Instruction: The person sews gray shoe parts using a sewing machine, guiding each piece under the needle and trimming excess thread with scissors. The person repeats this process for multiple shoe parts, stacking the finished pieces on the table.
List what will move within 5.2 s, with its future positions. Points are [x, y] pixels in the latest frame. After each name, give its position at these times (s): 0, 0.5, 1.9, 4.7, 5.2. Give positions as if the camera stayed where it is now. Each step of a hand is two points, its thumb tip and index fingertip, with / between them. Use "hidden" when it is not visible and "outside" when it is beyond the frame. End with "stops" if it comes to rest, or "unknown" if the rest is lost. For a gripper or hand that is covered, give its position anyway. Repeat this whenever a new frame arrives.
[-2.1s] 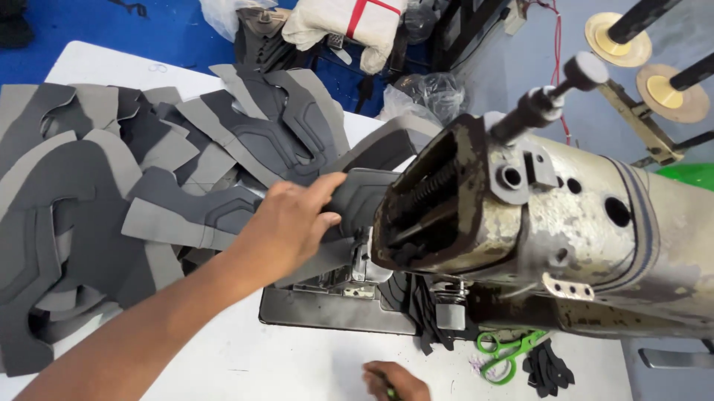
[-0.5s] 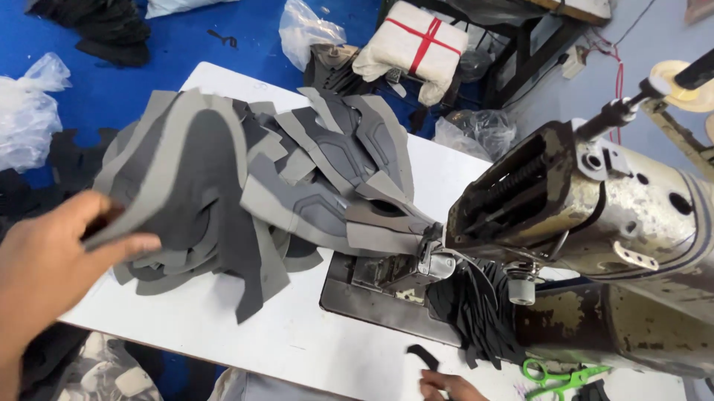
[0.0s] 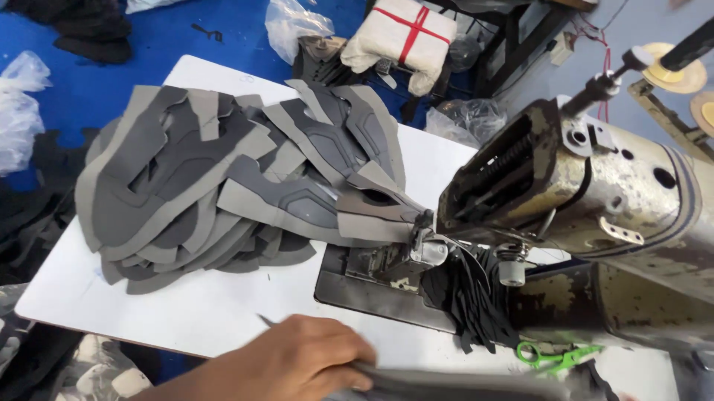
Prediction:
gray shoe upper: [435, 384] [442, 337] [439, 342] [449, 335] [471, 370]
green thread snips: hidden outside [523, 399] outside outside
curved black trim strip: hidden [503, 343] [507, 371] [471, 377] [447, 364]
left hand: [366, 388]/[367, 364] [409, 345]/[406, 331] [392, 342]/[399, 328] [390, 366]/[400, 350] [428, 390]/[430, 368]

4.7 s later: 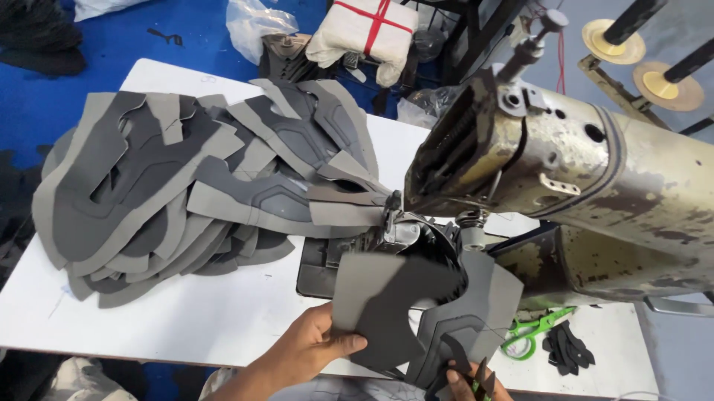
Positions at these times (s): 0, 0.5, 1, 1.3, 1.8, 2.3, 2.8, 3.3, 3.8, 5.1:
gray shoe upper: [424, 312] [432, 335] [354, 305] [333, 299] [338, 296] [340, 295] [342, 294] [344, 289] [343, 288] [352, 301]
green thread snips: [483, 382] [466, 375] [441, 365] [420, 357] [405, 346] [403, 346] [435, 318] [407, 322] [408, 323] hidden
curved black trim strip: [455, 354] [428, 343] [390, 326] [358, 313] [349, 302] [350, 295] [348, 289] [352, 288] [352, 286] [338, 280]
left hand: [363, 344]/[374, 328] [400, 361]/[403, 342] [337, 340]/[340, 308] [328, 352]/[339, 338] [341, 367]/[346, 330] [344, 361]/[348, 328] [345, 357]/[346, 319] [347, 359]/[348, 311] [348, 358]/[348, 312] [343, 341]/[341, 314]

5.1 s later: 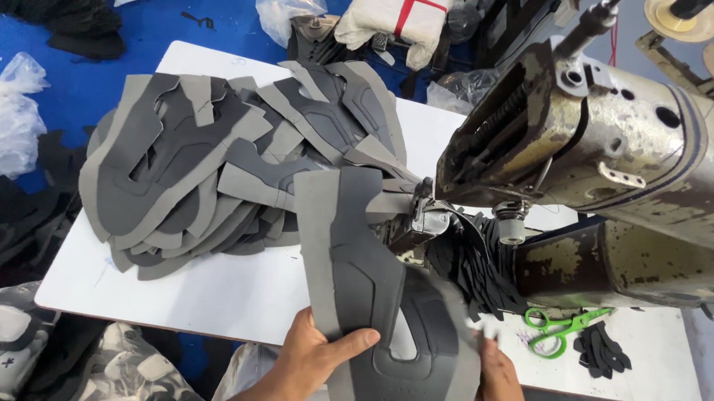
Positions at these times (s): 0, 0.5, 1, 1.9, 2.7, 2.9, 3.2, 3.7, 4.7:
gray shoe upper: [379, 295] [406, 303] [407, 301] [387, 294] [450, 314] [452, 305] [397, 295] [367, 261] [362, 245]
green thread snips: hidden [496, 363] [495, 362] [464, 337] [483, 367] [482, 358] [450, 333] [424, 285] [433, 248]
curved black trim strip: [366, 273] [373, 274] [377, 276] [384, 288] [438, 322] [447, 315] [408, 305] [379, 260] [386, 236]
left hand: [373, 338]/[370, 310] [379, 341]/[374, 312] [381, 344]/[376, 315] [357, 346]/[359, 328] [414, 336]/[410, 319] [432, 318]/[423, 301] [414, 285]/[406, 279] [398, 234]/[410, 219] [395, 216]/[402, 213]
right hand: [476, 340]/[468, 344] [461, 353]/[471, 326] [460, 348]/[472, 324] [423, 329]/[435, 290] [436, 343]/[446, 334] [436, 338]/[443, 330] [416, 325]/[429, 343] [391, 272]/[389, 275] [404, 240]/[403, 251]

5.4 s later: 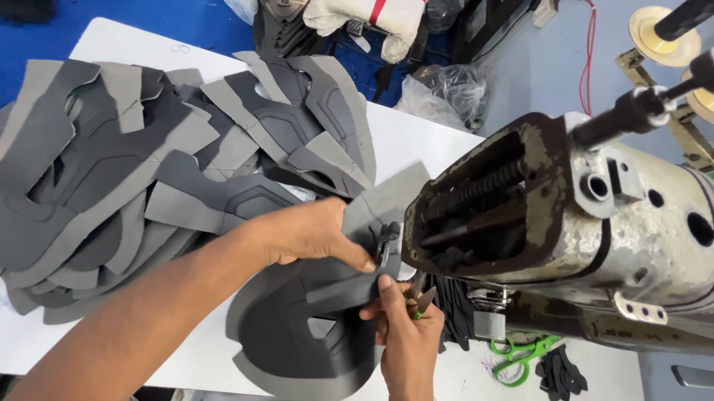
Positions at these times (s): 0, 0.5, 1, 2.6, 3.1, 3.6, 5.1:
gray shoe upper: [321, 175] [321, 175] [321, 175] [321, 175] [321, 175] [321, 175] [242, 208]
gray shoe upper: [329, 295] [369, 294] [387, 311] [390, 302] [389, 274] [387, 276] [392, 285]
green thread snips: [418, 301] [491, 354] outside [496, 383] [488, 361] [403, 387] [299, 295]
curved black trim strip: [351, 284] [373, 249] [370, 253] [369, 230] [374, 207] [372, 208] [359, 238]
left hand: [366, 272]/[380, 245] [378, 275]/[379, 259] [370, 291]/[373, 273] [378, 299]/[379, 282] [376, 282]/[376, 269] [326, 259]/[316, 232] [276, 256]/[266, 206]
right hand: [388, 280]/[377, 293] [462, 315]/[470, 310] [460, 374]/[519, 351] [438, 371]/[474, 338] [467, 332]/[459, 323] [410, 351]/[396, 352] [289, 255]/[281, 275]

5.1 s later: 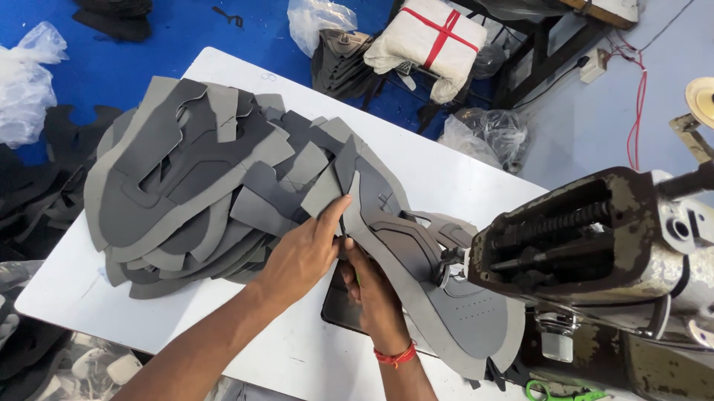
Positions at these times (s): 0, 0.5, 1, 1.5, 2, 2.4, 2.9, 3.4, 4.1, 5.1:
gray shoe upper: [340, 189] [312, 160] [346, 170] stops
gray shoe upper: [435, 284] [435, 284] [413, 266] [409, 268] [410, 265] [415, 259] [428, 264] [426, 266] [427, 246] [429, 257]
green thread snips: [357, 278] [357, 344] [484, 337] [489, 319] [484, 318] [468, 324] [495, 369] [505, 363] [505, 327] [471, 337]
left hand: [338, 243]/[340, 196] [376, 199]/[387, 170] [434, 272]/[428, 243] [436, 269]/[428, 241] [433, 264]/[427, 236] [431, 259]/[434, 229] [429, 301]/[428, 285] [440, 320]/[429, 275] [443, 288]/[444, 252] [431, 279]/[437, 247]
right hand: [352, 242]/[342, 260] [329, 339]/[360, 291] [454, 314]/[463, 291] [464, 299]/[465, 280] [460, 303]/[463, 280] [448, 304]/[459, 281] [464, 351]/[496, 312] [474, 347]/[487, 314] [480, 321]/[500, 299] [448, 320]/[463, 290]

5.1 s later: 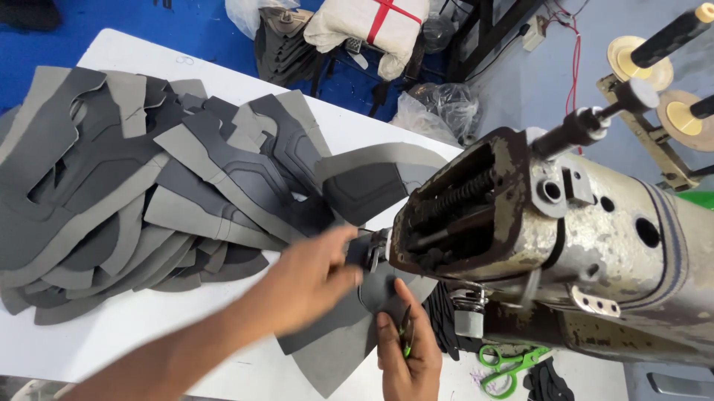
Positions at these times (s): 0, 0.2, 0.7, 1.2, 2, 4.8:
gray shoe upper: [363, 256] [359, 255] [352, 247] [345, 259] [378, 226] [346, 223]
gray shoe upper: [73, 173] [73, 173] [73, 173] [73, 173] [73, 173] [402, 371]
green thread snips: [406, 334] [422, 322] [435, 292] [432, 307] [430, 302] outside
left hand: [356, 282]/[364, 246] [353, 296]/[349, 238] [350, 267]/[355, 216] [356, 237]/[390, 219] [353, 229]/[355, 194] outside/[381, 369]
right hand: [383, 320]/[398, 286] [404, 306]/[411, 280] [416, 306]/[405, 271] [411, 293]/[412, 285] [425, 303]/[434, 295] outside

